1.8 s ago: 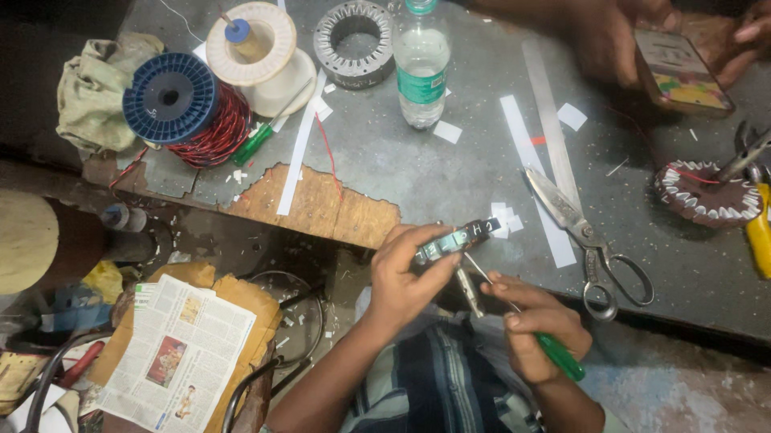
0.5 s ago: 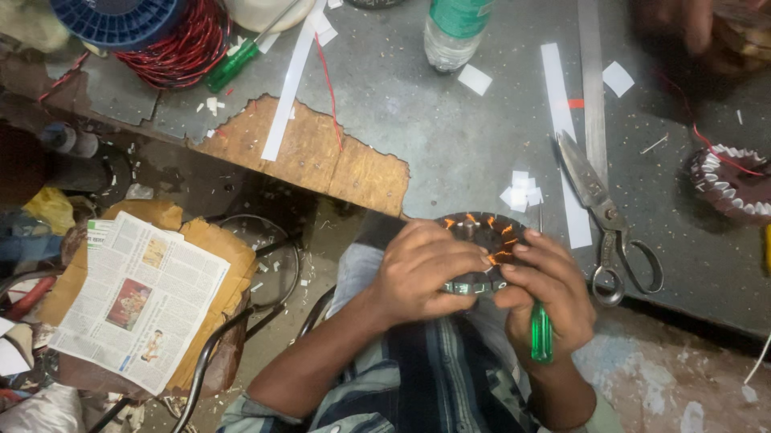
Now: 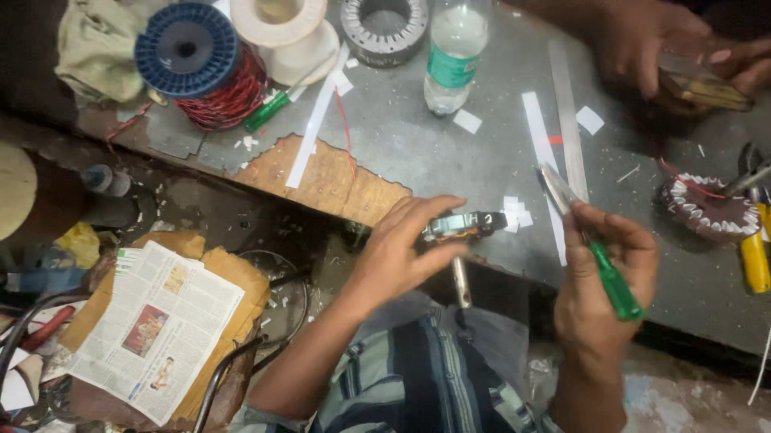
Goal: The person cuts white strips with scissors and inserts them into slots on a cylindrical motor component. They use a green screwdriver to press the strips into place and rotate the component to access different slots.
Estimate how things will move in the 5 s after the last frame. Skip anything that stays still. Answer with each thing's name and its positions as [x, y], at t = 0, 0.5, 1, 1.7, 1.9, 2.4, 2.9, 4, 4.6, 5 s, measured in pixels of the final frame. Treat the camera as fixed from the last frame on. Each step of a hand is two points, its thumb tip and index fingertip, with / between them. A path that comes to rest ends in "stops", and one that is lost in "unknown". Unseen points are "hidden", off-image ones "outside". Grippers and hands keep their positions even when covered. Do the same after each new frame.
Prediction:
black motor stator with copper windings and shaft: [459, 227] [461, 228] [460, 227] [464, 224] [465, 224] [456, 223] [466, 224] [466, 224] [469, 219] [477, 222]
green-handled screwdriver: [596, 251] [582, 249] [533, 229] [587, 228] [560, 232] [663, 200] [617, 211] stops
small white insulation paper piece: hidden hidden hidden hidden hidden hidden hidden [506, 263] [498, 237] [491, 228]
left hand: [454, 250]/[450, 209] [459, 248]/[453, 214] [464, 247]/[461, 206] [463, 240]/[462, 210] [468, 243]/[468, 212] [450, 241]/[450, 209] [458, 242]/[455, 213] [462, 242]/[462, 211] [466, 239]/[464, 205] [474, 240]/[483, 191]
right hand: [578, 246]/[605, 224] [600, 253]/[616, 216] [525, 246]/[548, 205] [585, 231]/[619, 196] [564, 233]/[585, 206] [623, 201]/[643, 185] [518, 252]/[508, 225] [516, 265]/[517, 256] [512, 248]/[512, 234] [517, 238]/[510, 225]

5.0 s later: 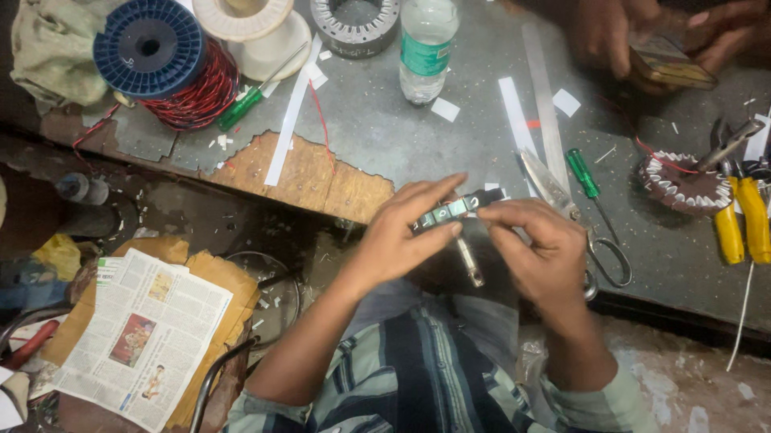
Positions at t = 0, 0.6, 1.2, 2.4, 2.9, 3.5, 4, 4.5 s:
black motor stator with copper windings and shaft: [457, 210] [458, 211] [458, 210] [464, 244] [450, 216] stops
green-handled screwdriver: [593, 194] [593, 194] [593, 194] [593, 194] [586, 191] [526, 294] [513, 294] [484, 298]
left hand: [455, 229]/[461, 179] [466, 225]/[475, 188] [454, 231]/[453, 195] [464, 275]/[465, 246] [449, 226]/[443, 202] stops
right hand: [497, 224]/[489, 211] [475, 228]/[476, 223] [471, 227]/[469, 191] [472, 275]/[483, 245] [583, 188]/[599, 173] [500, 289]/[513, 288] [499, 276]/[497, 276] [462, 270]/[458, 274]

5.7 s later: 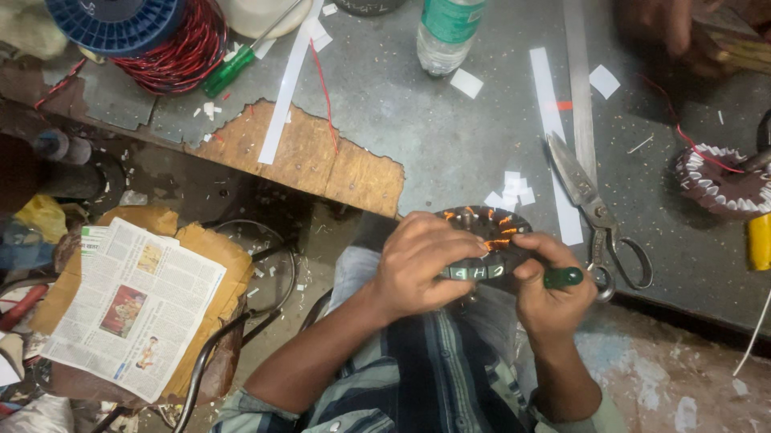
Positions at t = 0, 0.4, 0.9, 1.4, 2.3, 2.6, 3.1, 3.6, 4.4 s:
black motor stator with copper windings and shaft: [478, 243] [478, 243] [457, 225] [454, 209] [451, 212] [457, 210] [456, 211] [449, 212] [456, 212]
green-handled screwdriver: [557, 277] [562, 274] [538, 244] [558, 187] [510, 232] [539, 245] [503, 282] [636, 199] [633, 213]
left hand: [473, 280]/[476, 250] [473, 270]/[475, 231] [457, 244]/[458, 209] [454, 226]/[449, 190] [456, 233]/[458, 194] [458, 231]/[457, 198] [458, 227]/[456, 194] [442, 234]/[442, 200] [454, 233]/[452, 196]
right hand: [518, 254]/[524, 238] [523, 248]/[528, 234] [494, 225]/[506, 206] [544, 206]/[559, 178] [511, 239]/[535, 209] [549, 251]/[589, 233] [495, 287]/[522, 267] [635, 200]/[656, 183] [505, 245]/[505, 235]

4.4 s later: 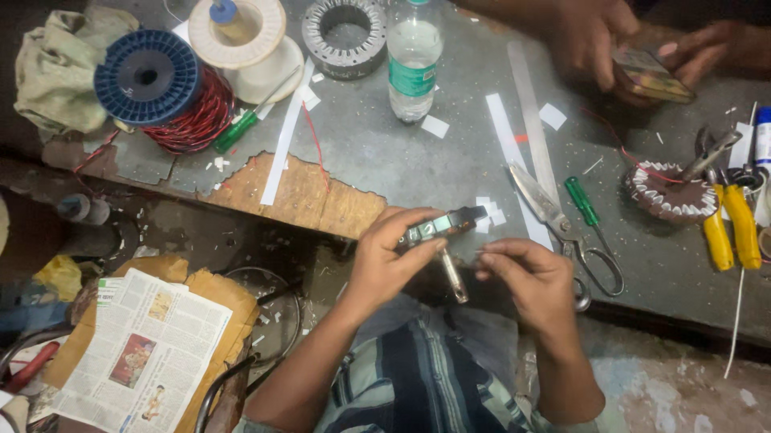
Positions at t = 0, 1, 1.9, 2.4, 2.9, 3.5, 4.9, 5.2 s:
black motor stator with copper windings and shaft: [440, 226] [441, 231] [444, 229] [442, 228] [445, 255] [447, 263] [440, 235] [444, 233]
green-handled screwdriver: [593, 220] [593, 220] [593, 220] [593, 220] [593, 220] [593, 220] [507, 314] [494, 320]
small white insulation paper piece: [478, 251] [451, 238] [448, 237] [447, 236] hidden hidden hidden hidden
left hand: [440, 244]/[435, 213] [444, 247]/[457, 211] [441, 248]/[437, 215] [441, 242]/[439, 216] [444, 282]/[446, 246] [447, 290]/[448, 266] [438, 246]/[433, 220] [440, 249]/[434, 219]
right hand: [487, 256]/[486, 246] [466, 249]/[463, 241] [458, 243]/[454, 213] [457, 238]/[454, 215] [461, 279]/[467, 245] [459, 287]/[466, 261] [484, 306]/[491, 295] [475, 315]/[474, 300]

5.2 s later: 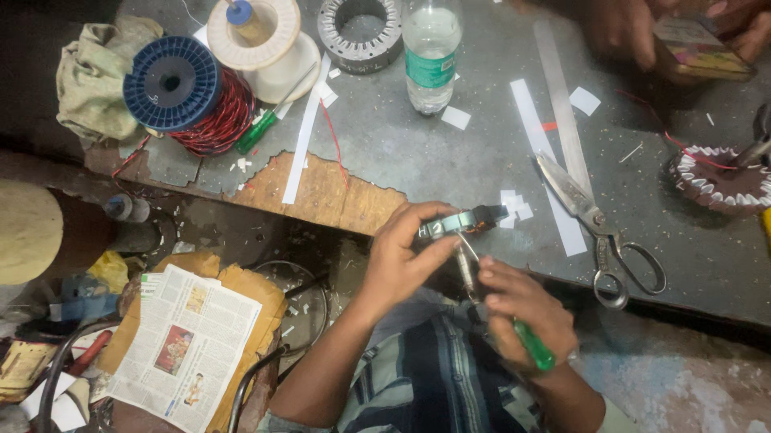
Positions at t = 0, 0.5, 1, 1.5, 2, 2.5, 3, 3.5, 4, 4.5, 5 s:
black motor stator with copper windings and shaft: [459, 224] [457, 226] [456, 227] [460, 247] [470, 252] [477, 255] [477, 256] [457, 237] [467, 254] stops
green-handled screwdriver: [512, 315] [499, 317] [484, 310] [530, 243] [539, 265] [554, 266] [557, 265] [514, 242] [583, 313] [539, 316] [528, 310]
left hand: [455, 240]/[448, 210] [455, 243]/[449, 213] [453, 247]/[448, 210] [459, 264]/[453, 235] [466, 288]/[462, 258] [458, 284]/[459, 259] [456, 282]/[458, 262] [455, 259]/[455, 224] [453, 291]/[463, 255] [463, 286]/[468, 253] [467, 281]/[470, 255]
right hand: [492, 309]/[490, 294] [468, 300]/[470, 297] [464, 301]/[463, 298] [500, 249]/[508, 222] [509, 260]/[510, 240] [522, 265]/[524, 247] [526, 263]/[528, 247] [486, 244]/[494, 229] [583, 338]/[619, 313] [537, 343]/[571, 314] [520, 318]/[557, 298]

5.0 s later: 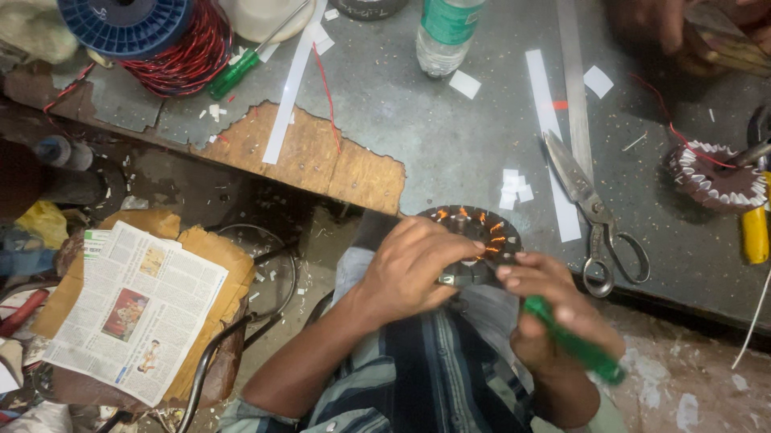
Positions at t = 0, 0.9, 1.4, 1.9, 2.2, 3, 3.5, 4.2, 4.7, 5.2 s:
black motor stator with copper windings and shaft: [470, 245] [466, 241] [453, 211] [454, 213] [459, 214] [458, 212] [457, 210] [455, 208] [461, 208] [466, 206]
green-handled screwdriver: [538, 309] [665, 275] [581, 242] [511, 230] [539, 237] [643, 214] [618, 156] stops
small white insulation paper piece: hidden hidden hidden hidden hidden hidden hidden [526, 232] [507, 214] [484, 210]
left hand: [465, 272]/[475, 246] [452, 271]/[468, 239] [457, 233]/[444, 198] [459, 233]/[457, 194] [463, 232]/[462, 200] [455, 230]/[454, 198] [450, 231]/[444, 200] [447, 227]/[446, 195] [458, 230]/[454, 197] [467, 227]/[465, 185]
right hand: [527, 316]/[570, 298] [672, 284]/[696, 257] [584, 248]/[614, 218] [497, 240]/[521, 205] [533, 244]/[567, 213] [619, 210]/[649, 185] [507, 232]/[521, 206] [546, 242]/[547, 238] [517, 231]/[515, 218] [512, 225]/[503, 209]

